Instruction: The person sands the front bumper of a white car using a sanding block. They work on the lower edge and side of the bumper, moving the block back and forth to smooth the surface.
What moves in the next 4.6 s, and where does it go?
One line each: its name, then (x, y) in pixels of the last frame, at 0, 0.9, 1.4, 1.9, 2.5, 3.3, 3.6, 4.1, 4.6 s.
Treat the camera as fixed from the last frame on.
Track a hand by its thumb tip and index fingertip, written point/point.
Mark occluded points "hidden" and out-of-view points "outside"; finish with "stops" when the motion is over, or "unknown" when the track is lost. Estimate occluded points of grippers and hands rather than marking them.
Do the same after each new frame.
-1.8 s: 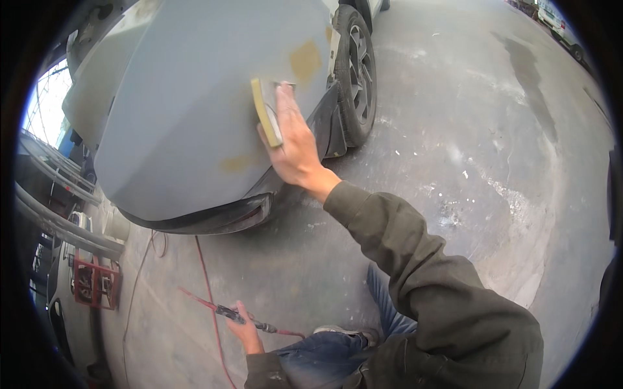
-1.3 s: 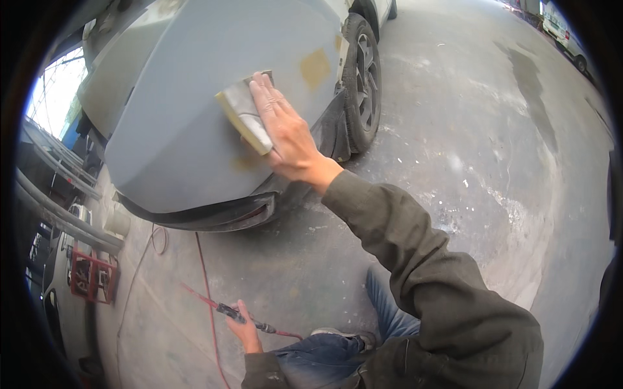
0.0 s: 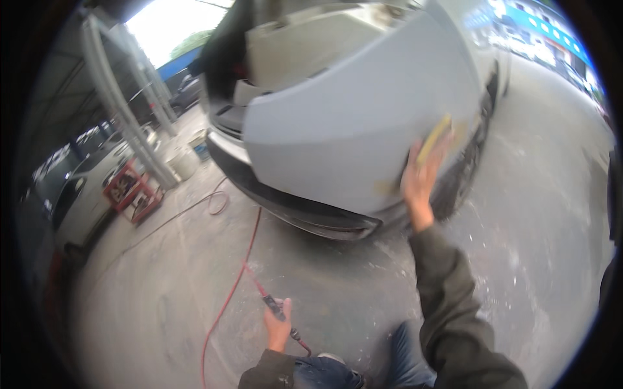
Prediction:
yellow sanding block with gray sandpaper: (436, 141) (405, 156) (380, 188) (386, 163) (430, 141) (400, 153) (395, 166) (419, 168) (402, 168)
left hand: (287, 302)/(281, 304) (294, 291)/(287, 294) (290, 293)/(284, 296) (288, 292)/(282, 296) (281, 293)/(277, 297) (290, 294)/(284, 297) (288, 294)/(284, 297) (285, 297)/(280, 299) (288, 300)/(283, 302)
right hand: (413, 141)/(447, 132) (378, 164)/(430, 141) (360, 203)/(396, 169) (379, 181)/(398, 143) (412, 145)/(447, 135) (378, 168)/(419, 136) (389, 181)/(416, 149) (398, 178)/(433, 153) (372, 171)/(421, 161)

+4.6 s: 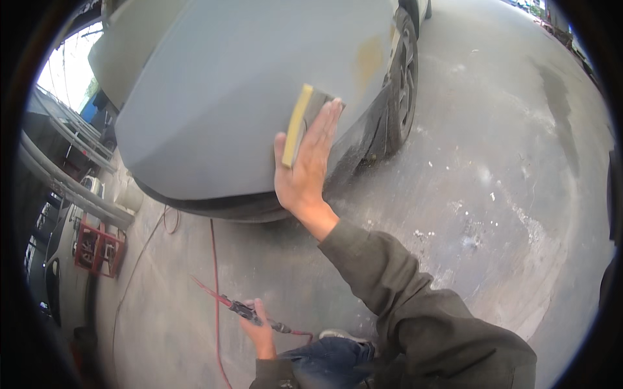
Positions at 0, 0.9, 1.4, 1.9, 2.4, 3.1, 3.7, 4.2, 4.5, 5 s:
yellow sanding block with gray sandpaper: (308, 122) (321, 180) (312, 178) (256, 195) (265, 192) (456, 251) (464, 254) (451, 259) (445, 261) (423, 262)
air blow gun with red nozzle and hose: (244, 311) (235, 325) (241, 316) (239, 319) (244, 313) (342, 289) (382, 230) (339, 248) (335, 261) (322, 286)
left hand: (257, 300)/(255, 303) (246, 315)/(245, 317) (252, 306)/(251, 310) (250, 309)/(250, 312) (256, 303)/(254, 306) (357, 287)/(343, 290) (399, 238)/(379, 240) (356, 243)/(338, 247) (348, 255)/(333, 256) (336, 281)/(325, 285)
right hand: (273, 138)/(329, 104) (331, 179)/(302, 166) (323, 179)/(293, 167) (268, 200)/(236, 185) (277, 188)/(242, 181) (458, 256)/(457, 267) (471, 254)/(465, 258) (456, 259)/(453, 268) (450, 260)/(450, 272) (427, 264)/(428, 276)

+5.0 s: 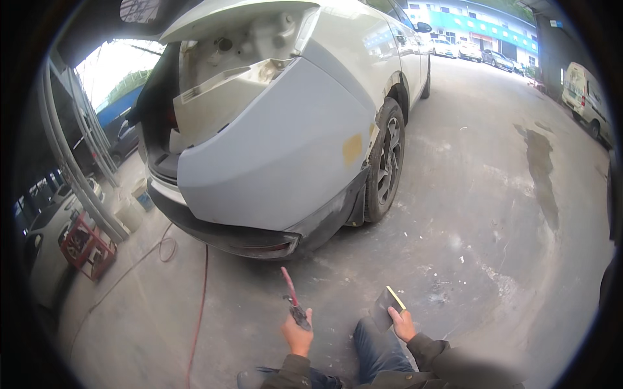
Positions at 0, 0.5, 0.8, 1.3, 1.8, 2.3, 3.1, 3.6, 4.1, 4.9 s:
yellow sanding block with gray sandpaper: (387, 307) (323, 158) (268, 145) (267, 143) (344, 134) (324, 158) (321, 156) (361, 131) (341, 153) (334, 160)
air blow gun with red nozzle and hose: (299, 314) (209, 325) (205, 332) (218, 326) (216, 326) (207, 329) (212, 326) (207, 326) (206, 323) (202, 327)
left hand: (311, 312)/(301, 314) (213, 316)/(212, 320) (219, 328)/(212, 329) (228, 321)/(223, 322) (229, 321)/(219, 325) (222, 325)/(214, 328) (220, 319)/(218, 324) (220, 320)/(216, 325) (221, 319)/(211, 321) (218, 323)/(211, 327)
right hand: (390, 308)/(392, 320) (319, 174)/(332, 142) (271, 166)/(279, 127) (259, 167)/(273, 125) (326, 137)/(357, 127) (305, 165)/(338, 148) (306, 166)/(333, 143) (338, 139)/(363, 134) (329, 151)/(354, 147) (322, 164)/(345, 156)

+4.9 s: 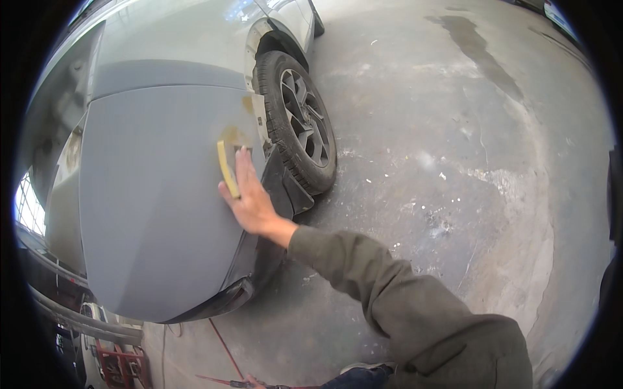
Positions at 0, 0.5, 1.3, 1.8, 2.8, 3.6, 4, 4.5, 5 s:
yellow sanding block with gray sandpaper: (232, 167) (252, 103) (211, 164) (189, 210) (256, 146) (245, 164) (239, 192) (250, 157) (230, 225)
right hand: (217, 183)/(244, 152) (232, 118)/(262, 105) (195, 184)/(224, 134) (188, 251)/(192, 192) (240, 154)/(266, 149) (232, 172)/(261, 162) (220, 202)/(255, 186) (236, 165)/(260, 159) (209, 237)/(247, 214)

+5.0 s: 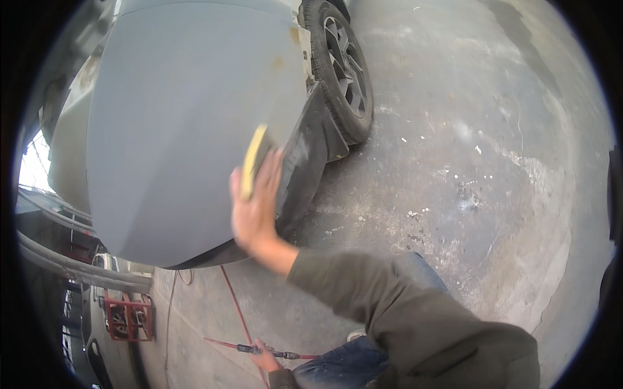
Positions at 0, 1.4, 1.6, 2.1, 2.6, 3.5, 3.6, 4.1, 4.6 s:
yellow sanding block with gray sandpaper: (257, 160) (214, 251) (219, 233) (278, 195) (251, 221) (274, 183) (246, 188) (217, 192) (221, 140)
air blow gun with red nozzle and hose: (249, 349) (249, 358) (250, 365) (263, 375) (258, 367) (263, 363) (262, 363) (259, 356) (259, 356)
left hand: (255, 339)/(258, 343) (255, 347)/(258, 351) (254, 355)/(259, 358) (263, 364)/(267, 368) (260, 356)/(263, 360) (265, 352)/(266, 356) (264, 352)/(266, 356) (264, 346)/(265, 351) (262, 345)/(265, 351)
right hand: (232, 172)/(276, 151) (189, 266)/(229, 230) (198, 251)/(236, 211) (283, 194)/(257, 173) (252, 223)/(244, 213) (283, 210)/(257, 196) (258, 219)/(227, 197) (234, 224)/(196, 196) (221, 181)/(200, 131)

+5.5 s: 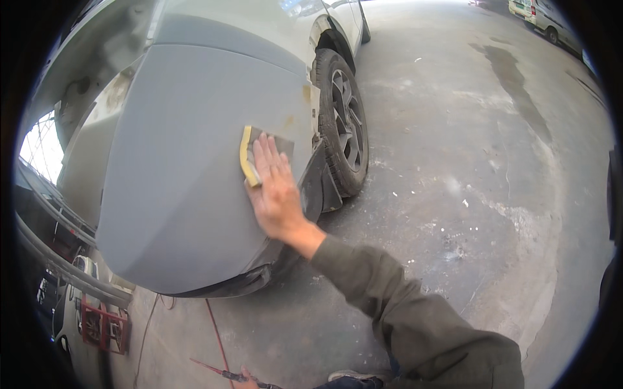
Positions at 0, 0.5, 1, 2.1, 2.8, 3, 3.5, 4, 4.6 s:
yellow sanding block with gray sandpaper: (263, 156) (296, 112) (285, 131) (294, 140) (212, 145) (273, 93) (238, 72) (182, 115) (160, 86)
right hand: (246, 184)/(261, 141) (284, 136)/(301, 106) (273, 154)/(292, 125) (283, 156)/(300, 132) (218, 165)/(208, 124) (268, 116)/(264, 84) (235, 99)/(231, 61) (187, 156)/(162, 114) (160, 130)/(145, 81)

